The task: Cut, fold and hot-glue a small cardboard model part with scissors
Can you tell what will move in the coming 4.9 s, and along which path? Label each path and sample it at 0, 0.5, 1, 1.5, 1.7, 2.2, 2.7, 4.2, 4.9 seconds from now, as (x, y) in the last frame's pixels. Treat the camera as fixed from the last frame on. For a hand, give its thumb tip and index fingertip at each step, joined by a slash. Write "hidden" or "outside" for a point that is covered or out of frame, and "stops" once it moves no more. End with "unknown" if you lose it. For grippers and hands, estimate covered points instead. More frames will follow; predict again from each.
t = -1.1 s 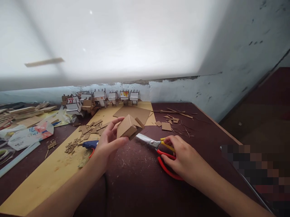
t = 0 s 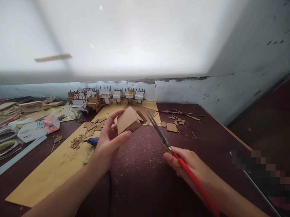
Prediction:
folded cardboard box model part: (130, 121) (134, 125) (135, 127) (134, 126) (134, 126) (134, 126) (134, 126) (128, 124) (130, 126)
left hand: (131, 130)/(123, 111) (137, 138)/(128, 113) (141, 141)/(130, 115) (136, 139)/(129, 114) (136, 140)/(129, 114) (135, 138)/(129, 114) (138, 141)/(128, 115) (130, 144)/(121, 114) (132, 145)/(124, 115)
right hand: (162, 156)/(179, 166) (157, 161)/(178, 169) (158, 161)/(177, 170) (156, 161)/(176, 169) (156, 161)/(176, 168) (155, 158)/(176, 168) (156, 157)/(176, 167) (157, 161)/(178, 167) (157, 157)/(180, 168)

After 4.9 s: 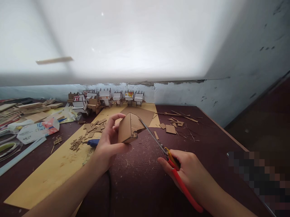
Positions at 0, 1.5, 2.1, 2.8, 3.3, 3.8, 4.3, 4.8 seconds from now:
folded cardboard box model part: (130, 128) (131, 131) (131, 131) (133, 134) (134, 133) (137, 134) (138, 130) (120, 135)
scissors with red and yellow handles: (168, 156) (168, 158) (167, 159) (167, 159) (168, 159) (173, 153) (170, 150) (159, 157)
left hand: (132, 146)/(124, 116) (131, 154)/(126, 118) (129, 153)/(126, 118) (133, 157)/(127, 118) (131, 157)/(128, 120) (136, 157)/(132, 122) (133, 146)/(132, 121) (125, 151)/(125, 114)
right hand: (156, 158)/(178, 169) (156, 161)/(177, 171) (156, 161)/(177, 172) (157, 161)/(174, 170) (157, 159)/(176, 172) (161, 151)/(180, 164) (167, 156)/(174, 158) (166, 165)/(160, 161)

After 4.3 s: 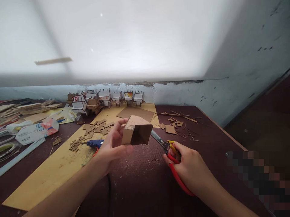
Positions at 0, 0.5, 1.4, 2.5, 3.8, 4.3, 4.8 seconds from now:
folded cardboard box model part: (137, 131) (119, 135) (127, 143) (122, 134) (136, 137) (144, 163) (147, 190)
scissors with red and yellow handles: (169, 150) (158, 157) (178, 128) (157, 133) (178, 116) (180, 136) (170, 152)
left hand: (132, 146)/(131, 121) (124, 152)/(124, 114) (126, 165)/(134, 121) (110, 126)/(128, 119) (130, 131)/(138, 128) (149, 155)/(151, 151) (157, 196)/(157, 177)
right hand: (166, 156)/(174, 159) (165, 166)/(160, 162) (182, 135)/(180, 131) (155, 135)/(159, 133) (176, 119)/(179, 117) (184, 144)/(184, 140) (174, 151)/(181, 150)

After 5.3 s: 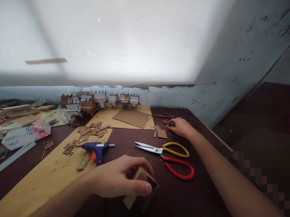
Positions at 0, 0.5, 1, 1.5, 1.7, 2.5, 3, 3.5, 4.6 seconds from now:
left hand: (152, 191)/(152, 177) (153, 191)/(152, 176) (152, 191)/(152, 177) (152, 191)/(152, 177) (152, 192)/(152, 177) (153, 194)/(153, 176) (153, 201)/(152, 178) (153, 198)/(153, 177) (152, 198)/(152, 179)
right hand: (168, 126)/(169, 123) (170, 123)/(171, 121) (171, 125)/(172, 124) (166, 127)/(167, 125) (167, 127)/(167, 125) (165, 119)/(166, 117) (161, 119)/(161, 118) (158, 116)/(158, 116) (158, 130)/(158, 129)

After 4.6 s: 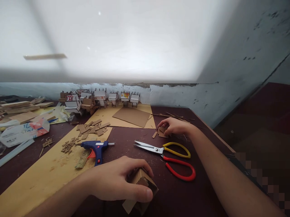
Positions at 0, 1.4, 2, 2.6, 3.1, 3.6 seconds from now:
folded cardboard box model part: (142, 190) (140, 188) (146, 193) (146, 194) (147, 195) (146, 192)
larger square cardboard piece: (163, 132) (100, 121) (97, 123) stops
small cardboard piece: (157, 128) (157, 128) (157, 128) (154, 133) (128, 130) (102, 127)
left hand: (153, 200)/(153, 180) outside/(155, 186) outside/(156, 189) outside/(156, 193) outside/(160, 194) outside/(161, 194)
right hand: (159, 129)/(159, 128) (113, 116)/(114, 115) (161, 131)/(161, 130) (155, 132)/(156, 130) (137, 120)/(139, 120) (106, 127)/(108, 124)

